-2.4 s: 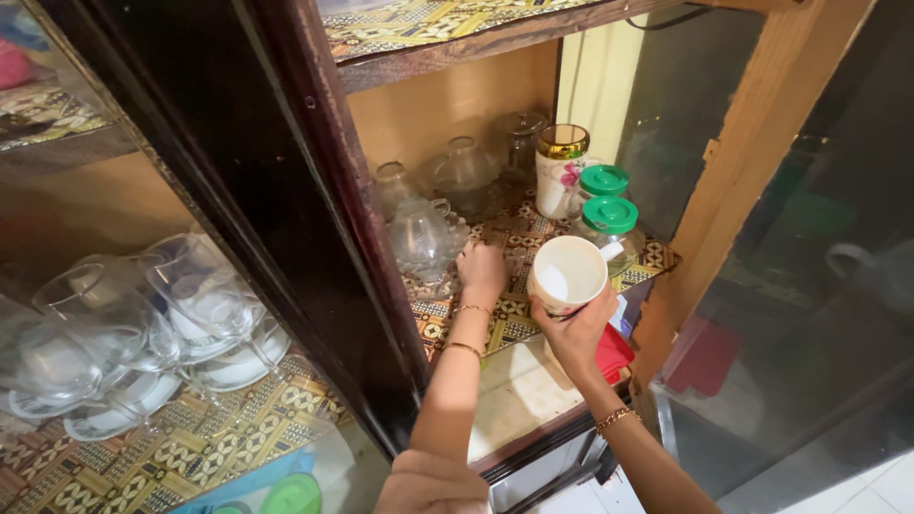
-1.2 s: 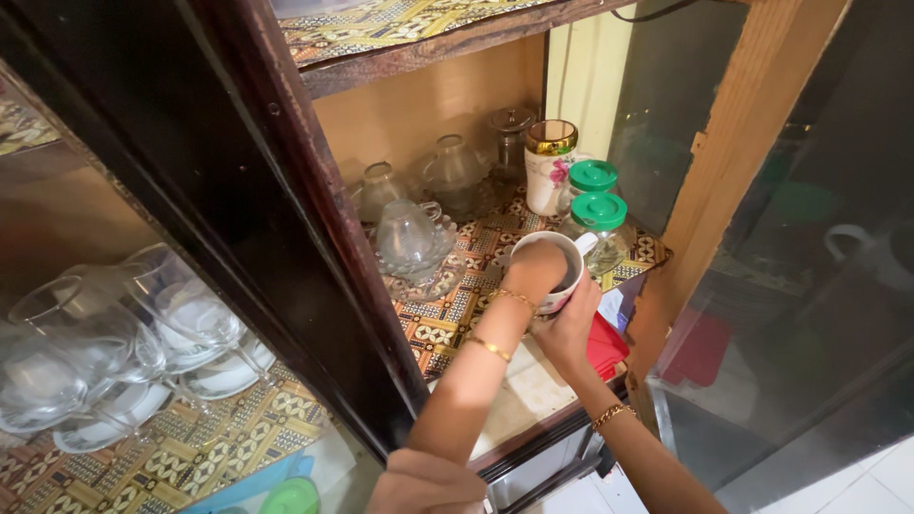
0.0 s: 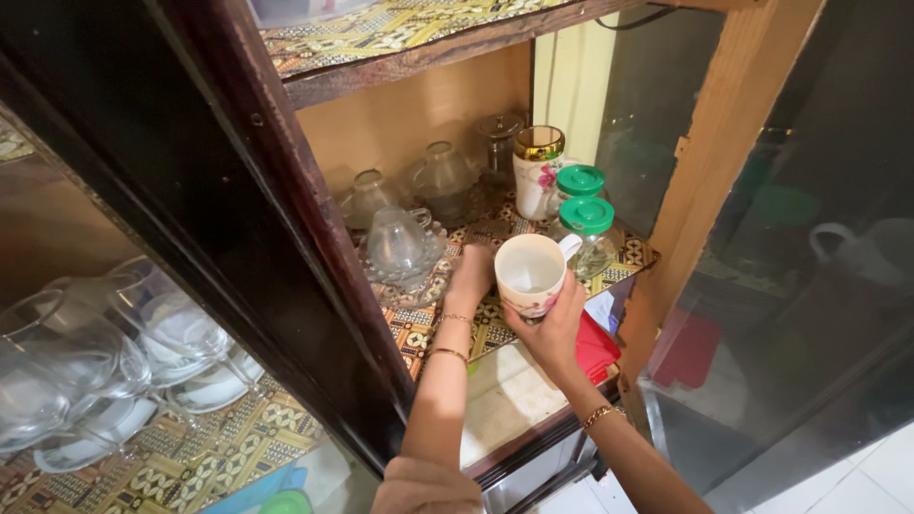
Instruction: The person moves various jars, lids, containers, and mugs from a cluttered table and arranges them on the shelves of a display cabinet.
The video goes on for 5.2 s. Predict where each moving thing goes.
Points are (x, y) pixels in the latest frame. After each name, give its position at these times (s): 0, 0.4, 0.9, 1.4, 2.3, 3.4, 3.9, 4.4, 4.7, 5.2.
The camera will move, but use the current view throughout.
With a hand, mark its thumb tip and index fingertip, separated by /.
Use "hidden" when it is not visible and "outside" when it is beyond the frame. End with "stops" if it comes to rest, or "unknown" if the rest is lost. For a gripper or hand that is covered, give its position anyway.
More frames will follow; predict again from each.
white floral mug: (531, 276) (526, 279) (498, 286) (499, 287) (492, 248) (496, 199) (447, 206) stops
glass jar with green lid: (586, 237) (586, 237) (586, 237) (586, 237) (586, 237) (586, 237) (592, 242) (521, 251) (505, 253) (505, 250)
glass jar with green lid: (577, 191) (577, 191) (577, 191) (577, 191) (577, 191) (577, 191) (577, 191) (577, 191) (568, 218) (561, 216)
left hand: (495, 256)/(497, 254) (497, 251)/(500, 254) (485, 246)/(479, 235) (549, 281)/(543, 283) (524, 271)/(486, 245) (519, 231)/(476, 210) (600, 276)/(556, 223) (538, 277)/(491, 244) (526, 279)/(477, 250) (523, 277)/(471, 251)
right hand: (507, 307)/(562, 265) (509, 307)/(563, 265) (510, 306)/(562, 264) (509, 313)/(564, 265) (524, 309)/(551, 268) (528, 304)/(540, 283) (628, 276)/(642, 254) (622, 250)/(648, 224) (597, 250)/(630, 212) (600, 240)/(608, 209)

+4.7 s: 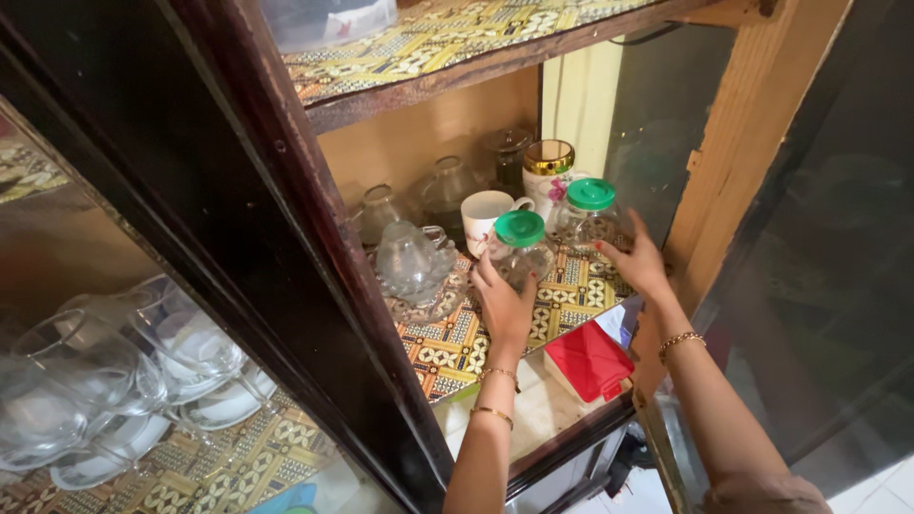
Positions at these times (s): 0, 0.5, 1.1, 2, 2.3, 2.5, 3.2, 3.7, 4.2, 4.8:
glass jar with green lid: (518, 250) (516, 247) (518, 242) (509, 234) (510, 233) (511, 233) (509, 232) (509, 232) (508, 230) (513, 199)
glass jar with green lid: (587, 216) (577, 214) (573, 209) (562, 202) (561, 202) (564, 203) (562, 202) (561, 202) (560, 202) (550, 172)
left hand: (533, 275)/(485, 247) (529, 272)/(477, 248) (532, 269)/(474, 242) (523, 262)/(468, 243) (525, 261)/(469, 242) (525, 265)/(471, 246) (521, 263)/(471, 249) (519, 263)/(471, 249) (517, 262)/(469, 247) (493, 304)/(475, 280)
right hand: (601, 244)/(632, 206) (603, 234)/(610, 203) (579, 241)/(599, 199) (577, 235)/(599, 196) (578, 236)/(600, 199) (579, 237)/(600, 203) (587, 229)/(600, 199) (585, 228)/(599, 198) (584, 233)/(595, 215) (579, 246)/(575, 238)

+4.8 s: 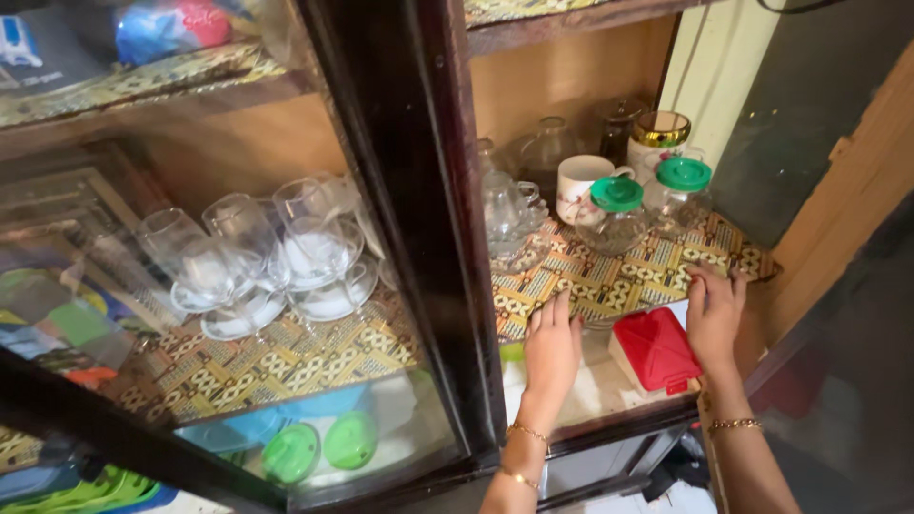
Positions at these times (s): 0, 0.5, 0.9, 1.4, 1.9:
left hand: (578, 319)/(565, 289) (580, 352)/(561, 316) (464, 462)/(431, 430) outside outside
right hand: (696, 280)/(692, 269) (655, 310)/(678, 283) (633, 394)/(648, 364) outside/(517, 485) outside

